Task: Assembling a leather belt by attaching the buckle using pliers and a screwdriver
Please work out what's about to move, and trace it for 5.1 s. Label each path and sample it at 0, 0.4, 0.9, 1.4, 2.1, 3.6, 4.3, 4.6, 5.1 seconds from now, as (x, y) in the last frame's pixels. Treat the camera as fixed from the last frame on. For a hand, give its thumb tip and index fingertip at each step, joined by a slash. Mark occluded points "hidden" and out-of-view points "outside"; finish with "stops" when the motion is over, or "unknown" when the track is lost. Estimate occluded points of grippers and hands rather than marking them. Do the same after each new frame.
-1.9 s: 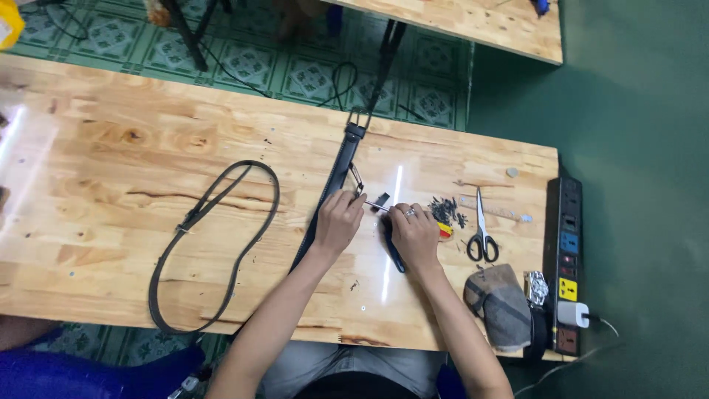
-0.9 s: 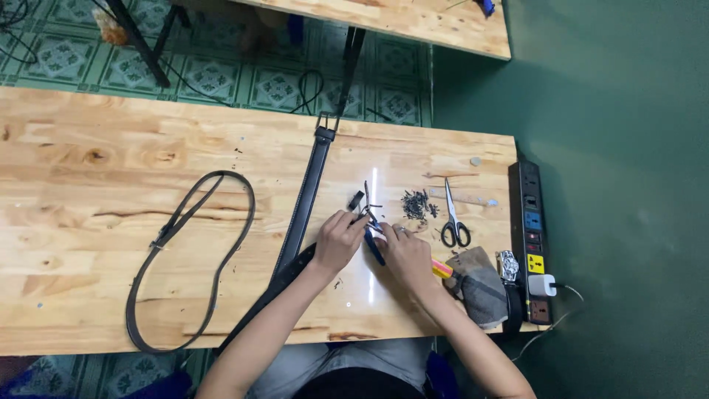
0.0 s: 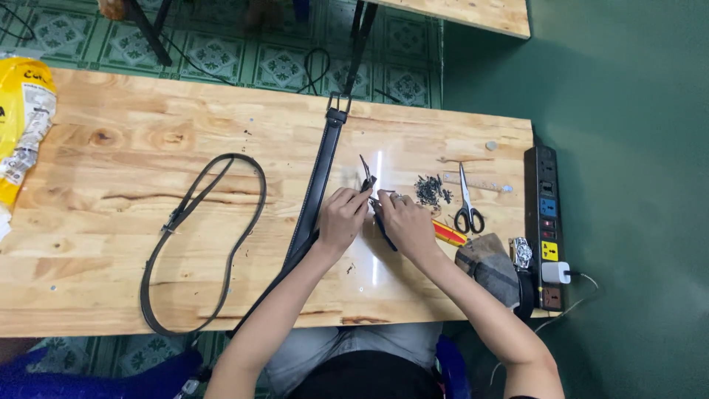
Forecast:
yellow and red screwdriver: (441, 229) (439, 227) (435, 236) (436, 215) (437, 217) (433, 230) (436, 216) stops
right hand: (390, 207)/(389, 207) (389, 205)/(385, 206) (381, 202)/(382, 205) (384, 199)/(379, 197) (384, 199)/(382, 202) (375, 203)/(375, 198) (379, 200)/(379, 203) (378, 195)/(375, 197) (378, 197)/(371, 195)

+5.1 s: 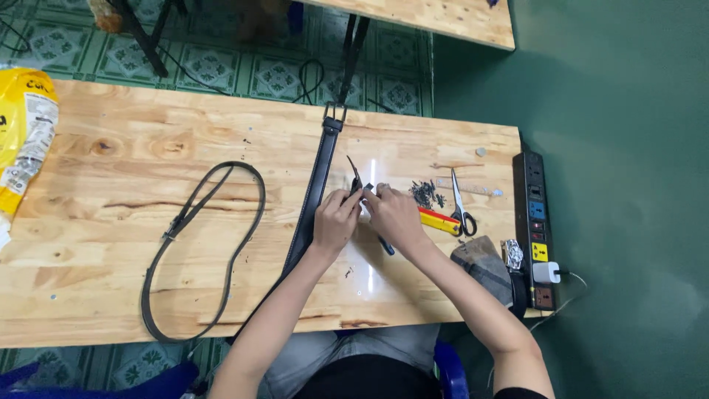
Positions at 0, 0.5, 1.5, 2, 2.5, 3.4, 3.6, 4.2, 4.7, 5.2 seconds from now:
yellow and red screwdriver: (431, 218) (434, 219) (464, 216) stops
belt buckle with short black leather tab: (356, 175) (357, 175) (358, 176) (360, 178) (364, 182) (372, 187) (373, 186) (375, 186) (370, 187) (367, 188)
black leather belt strap with holes: (296, 257) (300, 251) (306, 234) (310, 228) (330, 243) (326, 251) (326, 248) (324, 250) (325, 242) (326, 241)
right hand: (374, 201)/(368, 198) (375, 197)/(369, 198) (415, 187)/(416, 182) (413, 182)/(412, 175) (396, 195)/(391, 184) (376, 203)/(373, 201) (375, 204)/(371, 202) (374, 205)/(372, 205) (400, 194)/(400, 193) (401, 195)/(400, 194)

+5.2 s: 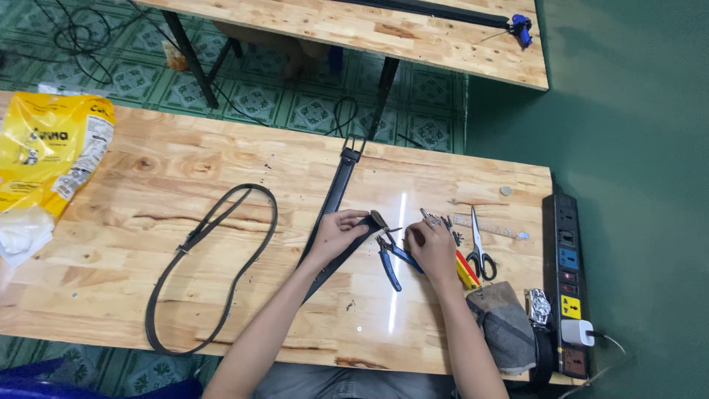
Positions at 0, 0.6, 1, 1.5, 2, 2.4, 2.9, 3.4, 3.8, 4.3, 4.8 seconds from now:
belt buckle with short black leather tab: (377, 221) (369, 216) (364, 213) (361, 205) (349, 195) (362, 202) (367, 212) (368, 216) (365, 214) (360, 208) (360, 209)
left hand: (364, 229)/(366, 213) (363, 228)/(366, 214) (356, 223)/(354, 210) (356, 215)/(352, 203) (344, 203)/(338, 193) (360, 214)/(352, 193) (366, 222)/(365, 202) (371, 227)/(365, 211) (366, 220)/(363, 210) (363, 218)/(361, 205) (361, 217)/(362, 208)
right hand: (411, 231)/(410, 229) (398, 231)/(397, 227) (378, 238)/(373, 231) (369, 246)/(367, 243) (377, 239)/(371, 239) (393, 234)/(390, 233) (394, 233)/(394, 233) (400, 232)/(396, 233) (399, 231)/(397, 226) (405, 234)/(400, 217) (396, 233)/(399, 217)

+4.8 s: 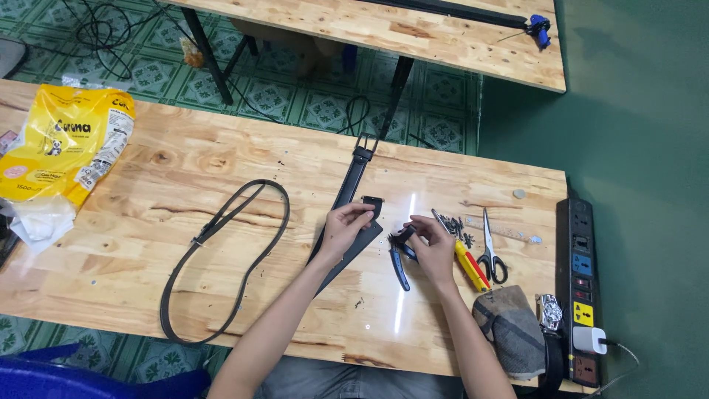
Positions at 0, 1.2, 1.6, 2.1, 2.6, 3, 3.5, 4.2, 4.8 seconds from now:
belt buckle with short black leather tab: (371, 206) (377, 208) (378, 203) (378, 205) (392, 211) (391, 213) stops
small black belt keeper loop: (404, 234) (415, 226) (408, 229) (402, 231) (395, 224) (394, 225) (391, 225) (387, 228) (382, 226)
left hand: (372, 214)/(373, 205) (377, 217)/(377, 207) (377, 217)/(372, 193) (384, 225)/(375, 201) (391, 236)/(389, 216) (386, 233)/(388, 213) (382, 231)/(370, 191) (389, 236)/(380, 200) (381, 235)/(380, 208)
right hand: (406, 231)/(411, 215) (429, 223)/(419, 224) (412, 224)/(413, 233) (403, 228)/(403, 227) (398, 229)/(401, 227) (397, 232)/(401, 231) (394, 232)/(398, 233) (391, 235)/(397, 235) (387, 238)/(388, 236)

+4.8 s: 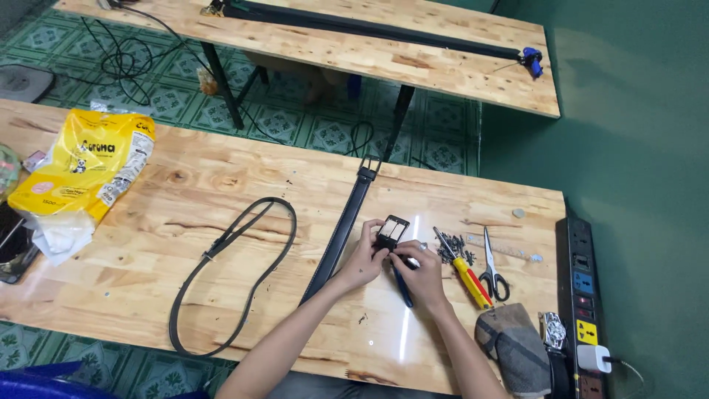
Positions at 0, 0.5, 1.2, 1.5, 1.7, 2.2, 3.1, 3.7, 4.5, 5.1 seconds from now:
black leather belt strap with holes: (323, 284) (323, 284) (323, 284) (323, 284) (323, 284) (323, 284) (323, 284) (323, 284) (323, 284) (342, 266)
small black belt keeper loop: (387, 243) (388, 243) (389, 246) (394, 246) (393, 244) (388, 233) (393, 236) (395, 234) (398, 239) (404, 238)
left hand: (385, 251)/(384, 225) (388, 253)/(379, 216) (393, 254)/(385, 222) (394, 256)/(385, 221) (393, 254)/(387, 220) (389, 241)/(385, 215) (390, 242)/(390, 224) (391, 242)/(391, 227) (398, 254)/(393, 231) (403, 249)/(394, 228)
right hand: (391, 254)/(392, 252) (394, 253)/(395, 252) (395, 253)/(397, 252) (399, 252)/(402, 251) (399, 252)/(403, 249) (400, 247)/(407, 238) (406, 248)/(411, 242) (406, 246)/(411, 240) (402, 250)/(409, 240) (409, 246)/(418, 239)

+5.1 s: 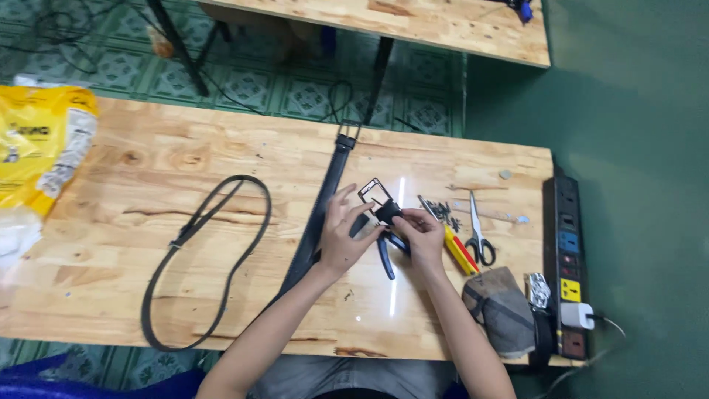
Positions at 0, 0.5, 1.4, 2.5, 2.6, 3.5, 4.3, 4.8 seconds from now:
belt buckle with short black leather tab: (380, 201) (383, 218) (382, 217) (378, 213) (377, 212) (380, 221) (381, 219) (376, 223)
black leather belt strap with holes: (312, 258) (319, 257) (313, 262) (313, 260) (307, 266) (296, 287) (296, 284) (294, 281)
left hand: (384, 224)/(374, 204) (384, 228)/(381, 218) (377, 218)/(380, 218) (381, 223)/(377, 217) (378, 222)/(375, 219) (375, 220)/(375, 222) (375, 222)/(377, 223) (368, 219)/(373, 219)
right hand: (392, 219)/(402, 211) (387, 223)/(390, 215) (382, 226)/(390, 214) (384, 225)/(387, 218) (382, 225)/(386, 218) (379, 230)/(389, 216) (380, 230)/(388, 218) (376, 233)/(382, 225)

